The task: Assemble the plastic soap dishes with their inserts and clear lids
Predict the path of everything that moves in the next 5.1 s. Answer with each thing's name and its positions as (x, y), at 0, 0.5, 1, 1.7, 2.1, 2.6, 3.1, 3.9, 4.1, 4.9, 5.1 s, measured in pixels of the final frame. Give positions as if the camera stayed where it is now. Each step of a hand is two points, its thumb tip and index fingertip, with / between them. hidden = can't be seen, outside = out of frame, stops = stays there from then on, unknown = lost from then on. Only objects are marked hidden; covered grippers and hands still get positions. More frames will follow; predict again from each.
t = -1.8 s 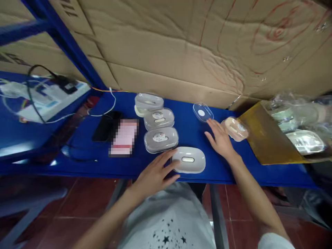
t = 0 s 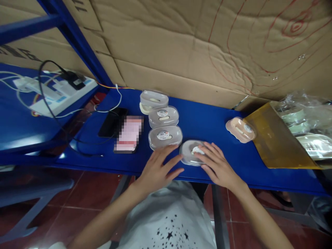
grey soap dish insert: (194, 154) (230, 129) stops
grey soap dish insert: (165, 138) (193, 137) (207, 118) stops
grey soap dish insert: (163, 118) (164, 118) (182, 113) (186, 104) stops
grey soap dish insert: (154, 100) (154, 100) (154, 100) (163, 106) (180, 119) (197, 147) (193, 159) (190, 155) (190, 154) (189, 155) (188, 155)
clear lid with sticker: (195, 151) (229, 125) stops
clear lid with sticker: (165, 136) (192, 135) (208, 116) stops
clear lid with sticker: (163, 115) (164, 115) (181, 110) (186, 101) stops
clear lid with sticker: hidden hidden hidden (162, 94) (162, 94) (162, 94) (162, 94) (166, 110) (176, 120) (199, 155) (196, 156)
cream soap dish base: (145, 109) (145, 109) (145, 109) (145, 109) (154, 111) (192, 162) (193, 169) (190, 167) (190, 165) hidden hidden
left hand: (180, 166)/(183, 154) (173, 132)/(176, 121) (173, 112)/(180, 104) (161, 119)/(164, 114) (155, 117)/(157, 111) (180, 165)/(184, 156) (178, 168)/(182, 163) (161, 120)/(162, 107) (169, 127)/(169, 114) (180, 165)/(190, 148) (179, 165)/(190, 148)
right hand: (204, 165)/(195, 153) (190, 146)/(183, 135) (193, 132)/(188, 120) (183, 123)/(180, 112) (176, 132)/(176, 124) (207, 165)/(202, 156) (201, 178)/(194, 169) (200, 170)/(196, 158) (200, 168)/(201, 152) (198, 170)/(196, 159) (196, 171)/(194, 160)

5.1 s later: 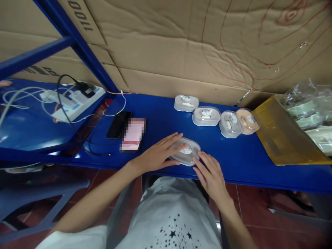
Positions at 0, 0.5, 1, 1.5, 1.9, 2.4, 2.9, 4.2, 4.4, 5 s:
grey soap dish insert: (185, 152) (184, 152) (184, 152) (181, 151) (180, 151) (180, 152) (175, 142) (160, 109) stops
clear lid with sticker: (186, 101) (186, 101) (186, 101) (186, 101) (186, 101) (186, 101) (186, 101) (185, 100) (188, 104) (211, 109)
clear lid with sticker: (186, 150) (183, 152) (182, 151) (179, 150) (178, 149) (177, 150) (173, 141) (138, 98) stops
left hand: (180, 163)/(189, 146) (179, 163)/(186, 144) (178, 162)/(185, 142) (177, 162)/(181, 140) (177, 162)/(180, 137) (177, 164)/(179, 138) (176, 155)/(176, 133) (157, 101)/(159, 97) (167, 113)/(165, 108) (166, 110)/(167, 109)
right hand: (197, 168)/(193, 157) (195, 166)/(192, 154) (198, 165)/(189, 156) (194, 163)/(187, 153) (194, 163)/(186, 152) (194, 166)/(186, 158) (192, 166)/(190, 153) (191, 110)/(189, 97) (192, 110)/(190, 102) (184, 120)/(183, 114)

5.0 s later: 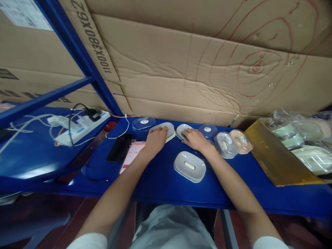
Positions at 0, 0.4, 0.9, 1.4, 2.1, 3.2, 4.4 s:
grey soap dish insert: (226, 145) (226, 145) (226, 145) (226, 145) (215, 128) (213, 130) (213, 130)
grey soap dish insert: (190, 166) (190, 166) (194, 168) (186, 139) (177, 136) stops
grey soap dish insert: (185, 132) (194, 127) stops
clear lid with sticker: (226, 142) (226, 142) (223, 142) (228, 133) hidden hidden hidden
clear lid with sticker: (242, 140) (242, 140) (242, 140) (242, 140) (242, 140) (239, 133) (227, 130)
cream soap dish base: hidden hidden (195, 181) (195, 181) (185, 177) (189, 172) (191, 172)
left hand: (166, 132)/(167, 131) (162, 131)/(167, 128) (190, 182)/(195, 169) (190, 150)/(188, 143) (186, 180)/(192, 171) (184, 185)/(188, 175) (193, 182)/(193, 172)
right hand: (183, 141)/(182, 135) (199, 123)/(197, 115) (219, 145)/(223, 136) (232, 130)/(230, 128) (221, 131)/(220, 128) (244, 138)/(244, 132) unknown

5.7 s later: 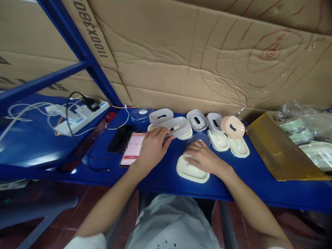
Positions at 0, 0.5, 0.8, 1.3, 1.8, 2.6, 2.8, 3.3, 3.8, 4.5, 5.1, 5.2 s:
grey soap dish insert: (175, 127) (162, 161) (164, 169) (188, 169) (184, 170) (185, 174) (188, 172) (186, 172) (184, 162) (167, 146) stops
grey soap dish insert: (197, 120) (197, 120) (197, 120) (197, 120) (197, 120) (197, 120) (197, 120) (197, 120) (197, 120) (197, 120) (203, 147) (202, 148)
clear lid with sticker: (199, 140) (199, 140) (199, 140) (199, 140) (199, 140) (213, 158) (191, 168) (187, 168) (184, 159) (167, 144) stops
cream soap dish base: (192, 169) (195, 173) (202, 175) (190, 183) (185, 183) hidden hidden hidden hidden hidden hidden hidden
cream soap dish base: (186, 133) (186, 133) (186, 133) (186, 133) (186, 133) (186, 133) (186, 133) (186, 133) (186, 133) (199, 151) (197, 174) (198, 175)
left hand: (172, 138)/(170, 136) (159, 175)/(163, 172) (159, 184)/(163, 179) (180, 181)/(183, 177) (178, 185)/(181, 180) (178, 184)/(181, 170) (181, 184)/(182, 163) (180, 183)/(182, 163) (175, 171)/(177, 157) (168, 159)/(174, 146) (202, 190)/(213, 185) (195, 190)/(205, 185)
right hand: (186, 158)/(184, 155) (187, 167)/(185, 160) (206, 191)/(199, 178) (204, 188)/(206, 169) (198, 189)/(188, 178) (218, 172)/(217, 159) (205, 185)/(200, 170) (194, 187)/(187, 173) (194, 174)/(188, 159) (203, 143)/(198, 141) (222, 150)/(217, 143) (221, 152)/(219, 143)

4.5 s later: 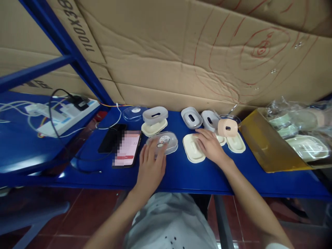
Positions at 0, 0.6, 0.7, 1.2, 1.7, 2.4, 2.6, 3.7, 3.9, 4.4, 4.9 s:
grey soap dish insert: (210, 120) (210, 120) (210, 120) (210, 120) (210, 120) (209, 121) (209, 122) (195, 142) stops
grey soap dish insert: (191, 118) (198, 145) (198, 145) (191, 151) (184, 164) (185, 163) (185, 164) stops
cream soap dish base: (194, 148) (193, 171) (193, 172) (186, 169) (185, 175) hidden hidden hidden hidden hidden hidden
left hand: (163, 157)/(169, 144) (198, 186)/(208, 181) (192, 186)/(201, 180) (175, 179)/(179, 168) (175, 177)/(180, 170) (175, 176)/(180, 170) (175, 177)/(180, 170) (176, 179)/(177, 162) stops
right hand: (198, 140)/(193, 138) (217, 146)/(212, 139) (216, 148)/(214, 140) (203, 164)/(198, 155) (199, 178)/(192, 169) (214, 119)/(218, 116) (215, 117)/(217, 117) (188, 180)/(182, 175) (188, 179)/(181, 176) (189, 180)/(177, 177) (188, 180)/(175, 175)

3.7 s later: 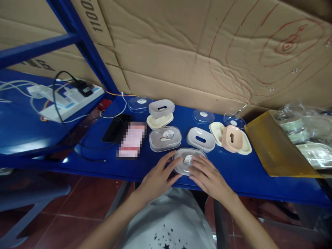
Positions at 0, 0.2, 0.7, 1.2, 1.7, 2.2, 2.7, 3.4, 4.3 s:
grey soap dish insert: (201, 139) (201, 139) (201, 139) (201, 139) (201, 139) (201, 139) (214, 149) (194, 168) (209, 156)
grey soap dish insert: (165, 139) (165, 139) (165, 139) (165, 139) (165, 139) (165, 139) (162, 129) (164, 124) (164, 124)
grey soap dish insert: (189, 163) (189, 163) (189, 163) (190, 163) (189, 161) (190, 162) (181, 147) (184, 136) (184, 136)
clear lid with sticker: (189, 160) (189, 160) (189, 160) (190, 160) (189, 158) (190, 159) (181, 144) (184, 134) (184, 134)
clear lid with sticker: (165, 136) (165, 136) (165, 136) (165, 136) (165, 136) (165, 136) (163, 126) (164, 121) (164, 121)
cream soap dish base: (217, 132) (217, 132) (217, 132) (217, 132) (217, 132) (217, 132) (217, 132) (218, 144) (213, 168)
left hand: (180, 175)/(182, 158) (179, 174)/(182, 158) (178, 174)/(182, 157) (179, 174)/(182, 156) (179, 173)/(181, 155) (178, 173)/(181, 157) (173, 154)/(172, 141) (187, 181)/(190, 172) (201, 167)/(207, 162)
right hand: (192, 177)/(186, 171) (192, 176)/(185, 172) (193, 176)/(181, 172) (192, 176)/(179, 171) (194, 175)/(183, 167) (193, 177)/(182, 170) (215, 163)/(215, 156) (216, 158)/(212, 151) (215, 173)/(214, 166)

